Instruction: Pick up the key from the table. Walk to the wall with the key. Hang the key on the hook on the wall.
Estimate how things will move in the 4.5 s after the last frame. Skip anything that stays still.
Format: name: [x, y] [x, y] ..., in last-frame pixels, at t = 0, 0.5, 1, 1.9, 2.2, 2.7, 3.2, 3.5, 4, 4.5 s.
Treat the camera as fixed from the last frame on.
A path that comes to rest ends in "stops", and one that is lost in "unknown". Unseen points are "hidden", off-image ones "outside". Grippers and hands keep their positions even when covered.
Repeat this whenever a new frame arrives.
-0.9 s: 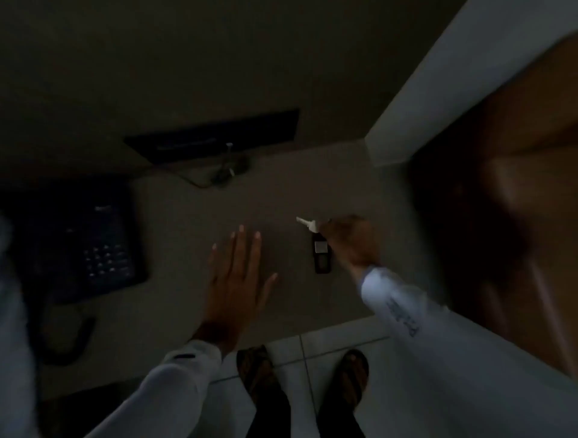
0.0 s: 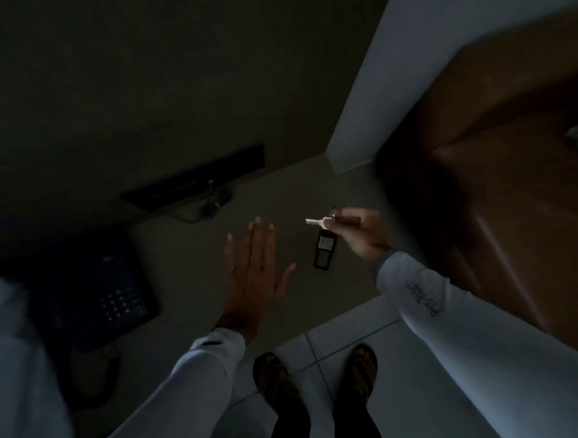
silver key with black fob: [325, 242] outside hidden hidden hidden hidden hidden hidden hidden hidden

